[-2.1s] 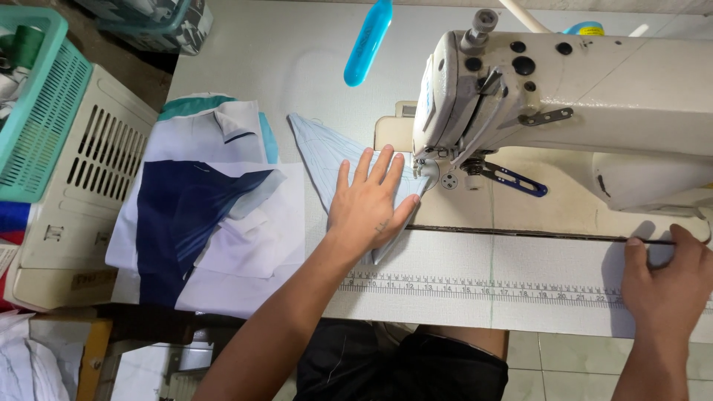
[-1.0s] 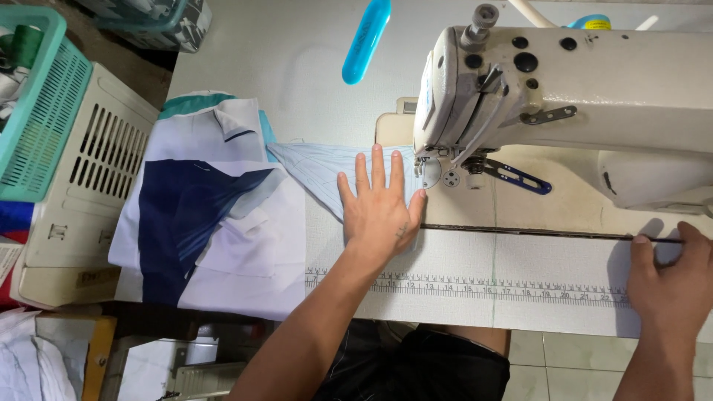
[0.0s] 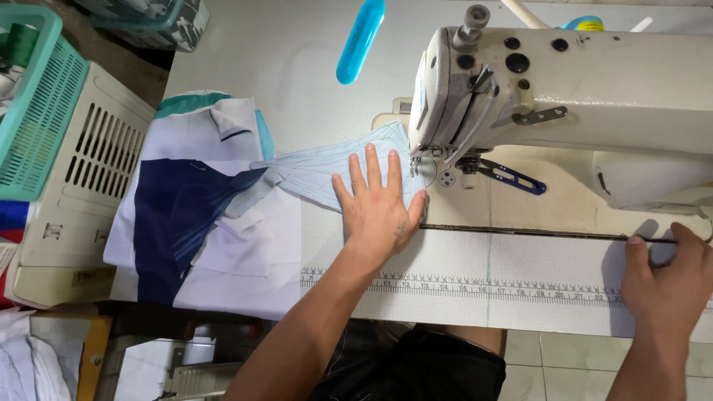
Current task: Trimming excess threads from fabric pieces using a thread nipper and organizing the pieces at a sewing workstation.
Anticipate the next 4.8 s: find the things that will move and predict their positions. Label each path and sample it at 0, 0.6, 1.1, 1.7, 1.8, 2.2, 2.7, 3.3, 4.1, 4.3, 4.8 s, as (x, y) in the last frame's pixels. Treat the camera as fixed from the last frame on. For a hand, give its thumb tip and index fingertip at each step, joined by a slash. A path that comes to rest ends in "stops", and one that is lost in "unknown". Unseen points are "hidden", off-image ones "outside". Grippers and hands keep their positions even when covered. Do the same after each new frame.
light blue triangular fabric piece: (360, 174) (360, 175) (365, 187) (370, 190) (371, 189) (379, 184) (383, 173) (381, 159) (378, 137) (376, 132) (374, 123)
left hand: (422, 193)/(392, 152) (422, 202)/(389, 160) (422, 254)/(398, 202) (432, 277)/(401, 217) (432, 280)/(394, 221) (440, 294)/(400, 236) (451, 301)/(414, 240) (440, 292)/(400, 234) (439, 268)/(396, 212) (439, 261)/(396, 207) (438, 248)/(399, 194)

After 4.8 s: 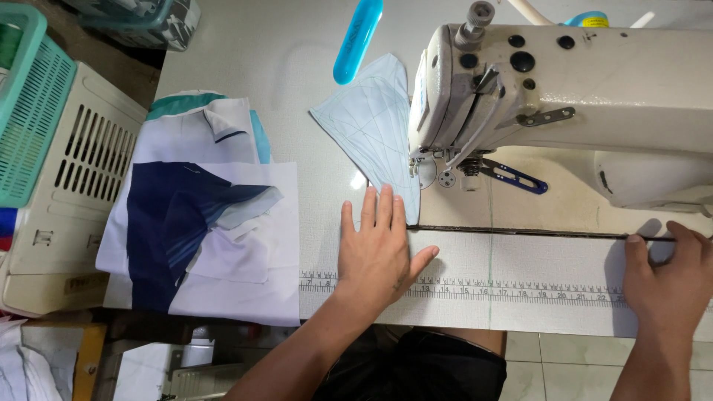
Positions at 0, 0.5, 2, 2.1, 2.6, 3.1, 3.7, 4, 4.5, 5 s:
light blue triangular fabric piece: (371, 123) (350, 134) (366, 220) (366, 225) (370, 226) (365, 225) (370, 226) (372, 225) (373, 225) (373, 217)
left hand: (438, 249)/(398, 194) (418, 199)/(397, 192) (404, 249)/(406, 208) (408, 252)/(409, 210) (413, 254)/(410, 210) (407, 254)/(406, 210) (414, 255)/(409, 210) (416, 254)/(410, 210) (417, 253)/(411, 211) (417, 245)/(409, 204)

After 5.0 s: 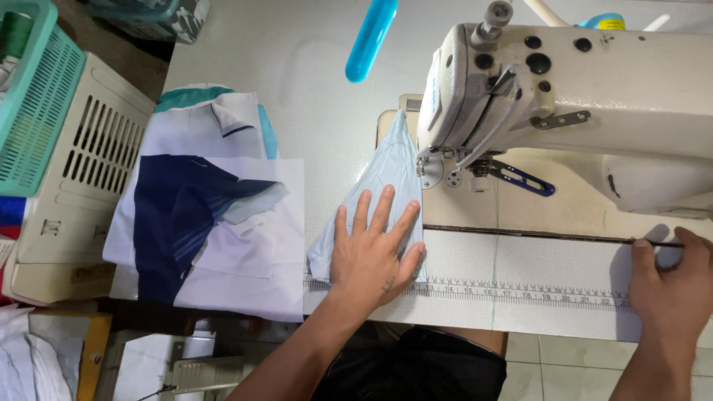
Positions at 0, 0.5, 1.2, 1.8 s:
light blue triangular fabric piece: (379, 215) (381, 196) (379, 169) (376, 146)
left hand: (422, 245)/(415, 203) (426, 225)/(417, 181) (425, 201)/(400, 152) (419, 183)/(408, 130)

